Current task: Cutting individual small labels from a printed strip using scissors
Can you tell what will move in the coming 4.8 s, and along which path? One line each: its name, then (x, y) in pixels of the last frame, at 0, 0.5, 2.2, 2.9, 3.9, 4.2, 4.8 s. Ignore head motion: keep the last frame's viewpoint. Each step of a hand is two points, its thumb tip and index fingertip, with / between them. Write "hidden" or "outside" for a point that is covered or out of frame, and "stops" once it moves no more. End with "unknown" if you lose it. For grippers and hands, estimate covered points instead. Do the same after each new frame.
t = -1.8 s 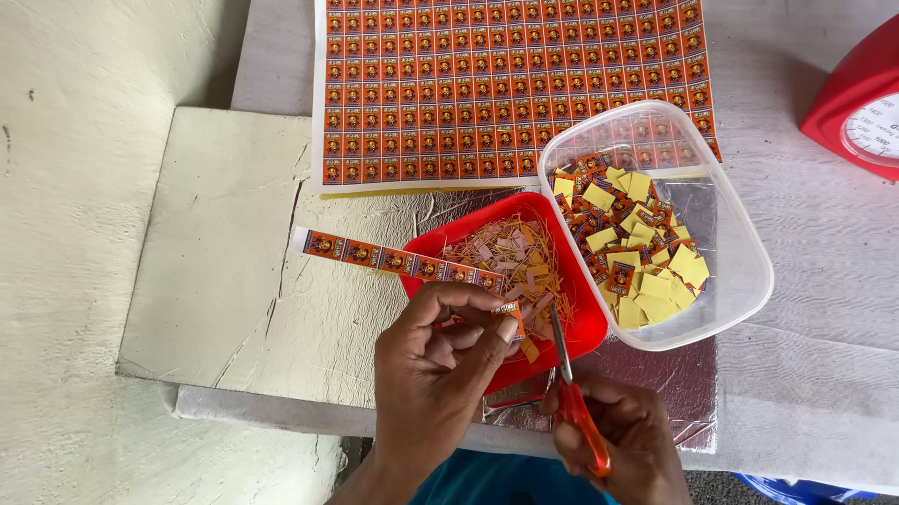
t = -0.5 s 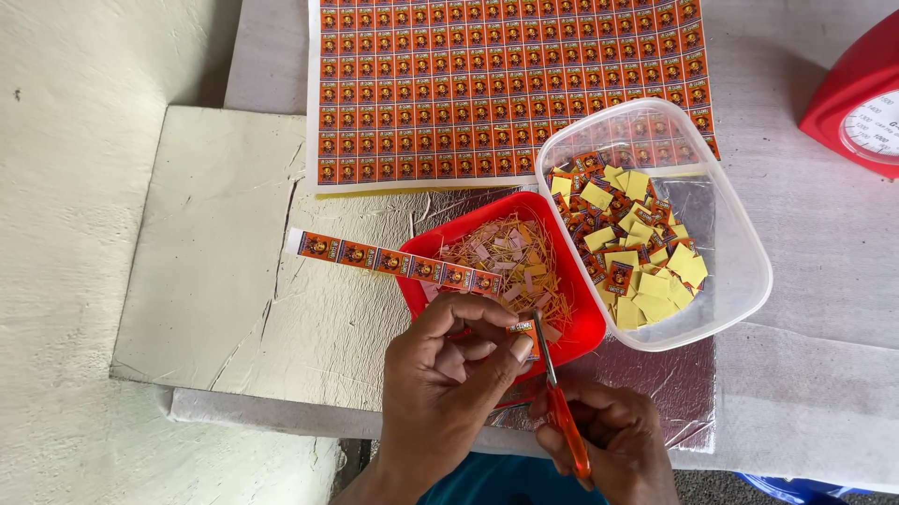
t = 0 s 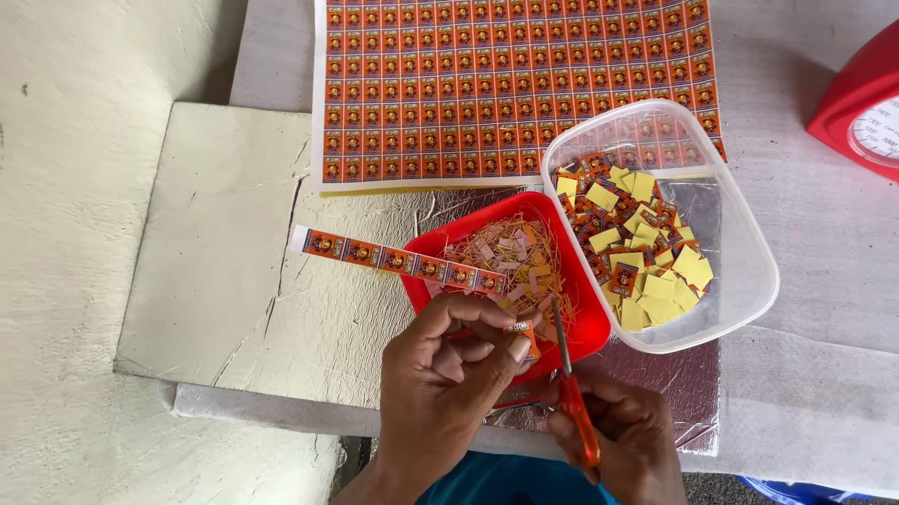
orange-handled scissors: (569, 382) (551, 400) (547, 390) (551, 388) (549, 389) (550, 385) (554, 381)
right hand: (545, 417)/(541, 401) (530, 440)/(532, 427) (528, 432)/(523, 412) (532, 430)/(523, 408) (543, 432)/(528, 397) (537, 425)/(527, 409) (536, 420)/(530, 397)

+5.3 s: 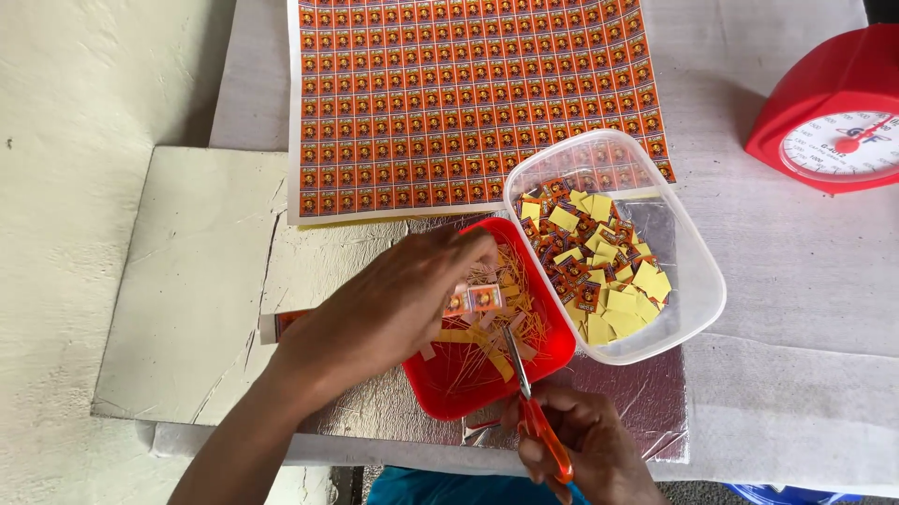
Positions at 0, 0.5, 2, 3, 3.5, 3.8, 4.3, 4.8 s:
orange-handled scissors: (528, 401) (530, 402) (544, 409) (539, 409) (536, 408) (540, 407) stops
printed label strip: (386, 314) (428, 292) (407, 394) (422, 402) stops
left hand: (429, 299)/(488, 278) (463, 265)/(500, 293) (491, 373)/(527, 340) (499, 388)/(539, 347) stops
right hand: (514, 441)/(505, 427) (517, 440)/(511, 422) (536, 456)/(520, 413) (526, 456)/(510, 417) (528, 455)/(510, 422) (536, 454)/(516, 417) (535, 452)/(524, 418) (532, 450)/(522, 423)

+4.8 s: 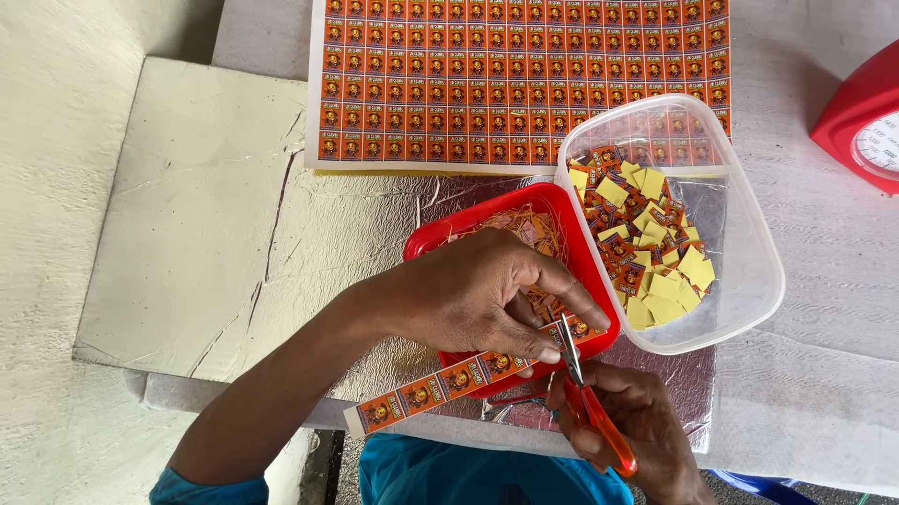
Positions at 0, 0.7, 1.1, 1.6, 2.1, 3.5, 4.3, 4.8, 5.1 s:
orange-handled scissors: (582, 389) (578, 385) (578, 385) (577, 385) (576, 383) (605, 375) (591, 378) (587, 369) (586, 368)
printed label strip: (471, 375) (471, 370) (471, 369) (469, 369) (453, 366) (444, 291) stops
small cut label: hidden hidden hidden hidden (577, 310) (585, 336) (570, 319) stops
left hand: (563, 364)/(609, 323) (561, 361)/(606, 321) (560, 360)/(605, 321) (559, 356)/(603, 321) (554, 345)/(603, 305) (573, 333)/(594, 311) (563, 327)/(565, 304) stops
right hand: (568, 432)/(552, 401) (570, 431)/(550, 406) (568, 428)/(551, 409) (563, 426)/(550, 409) (562, 425)/(550, 409) (587, 419)/(566, 389) (573, 422)/(553, 380) (569, 414)/(558, 365) (570, 416)/(555, 366)

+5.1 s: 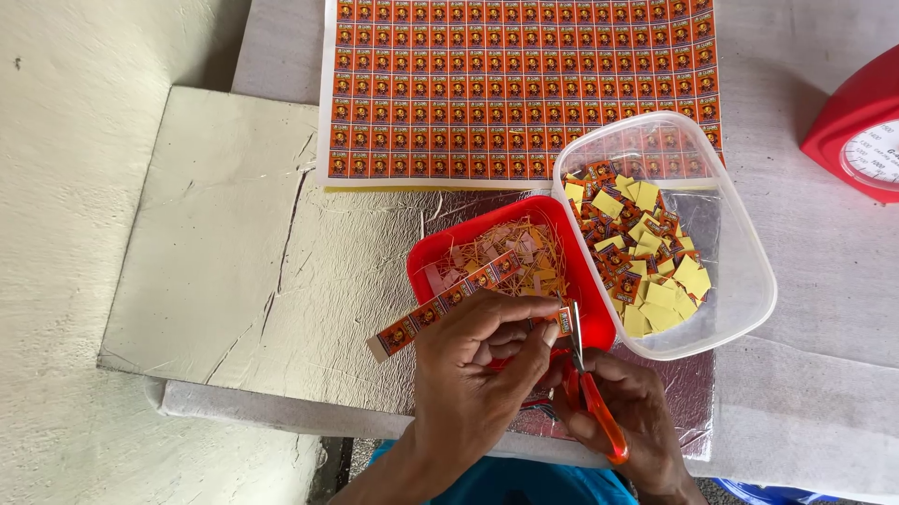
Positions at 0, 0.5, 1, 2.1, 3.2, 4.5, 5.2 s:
left hand: (554, 331)/(558, 307) (554, 330)/(558, 309) (554, 330)/(559, 309) (553, 331)/(559, 310) (551, 329)/(556, 309) (546, 328)/(516, 312) (554, 332)/(554, 313)
right hand: (566, 421)/(552, 373) (569, 420)/(562, 372) (569, 421)/(556, 372) (567, 421)/(552, 388) (562, 417)/(548, 392) (582, 412)/(564, 391) (579, 428)/(560, 398)

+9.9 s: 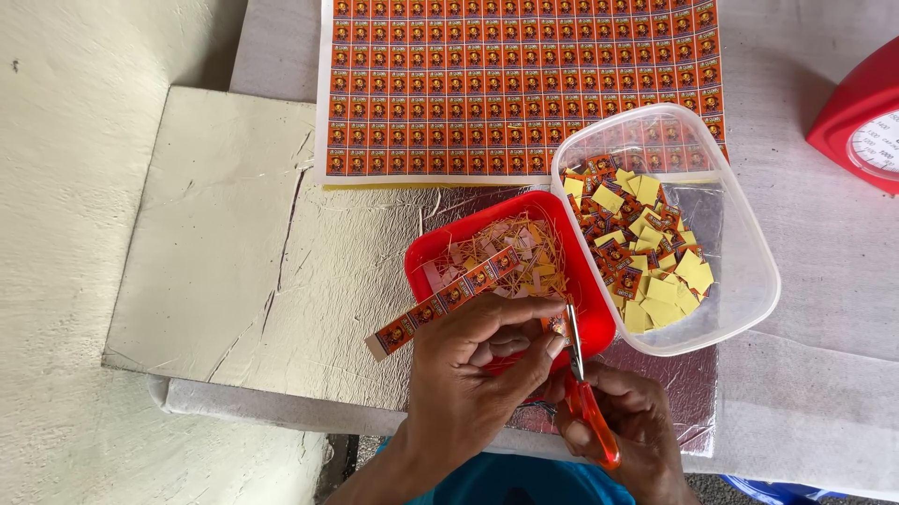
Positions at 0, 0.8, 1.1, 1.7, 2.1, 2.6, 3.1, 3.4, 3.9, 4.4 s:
orange-handled scissors: (582, 384) (577, 383) (593, 374) (593, 375) (595, 375) (720, 407) (744, 407) (709, 406) (618, 400) (585, 393)
printed label strip: (442, 300) (442, 300) (442, 300) (442, 300) (442, 300) (442, 300) (442, 300) (450, 295) (480, 296) (496, 330)
small cut label: (556, 324) (552, 323) (532, 301) (549, 322) (546, 317) hidden hidden hidden hidden hidden
left hand: (557, 339)/(562, 305) (556, 338)/(560, 304) (533, 319)/(539, 267) (547, 329)/(520, 331) (553, 332)/(533, 291) (661, 312)/(675, 285) (587, 291)/(598, 256) (477, 290)/(509, 224) (523, 282)/(543, 251) (548, 328)/(586, 296)
right hand: (564, 426)/(549, 401) (558, 421)/(543, 399) (579, 418)/(558, 396) (581, 420)/(558, 395) (583, 421)/(559, 396) (688, 447)/(669, 400) (712, 449)/(701, 404) (677, 442)/(670, 391) (599, 443)/(584, 413) (565, 437)/(563, 409)

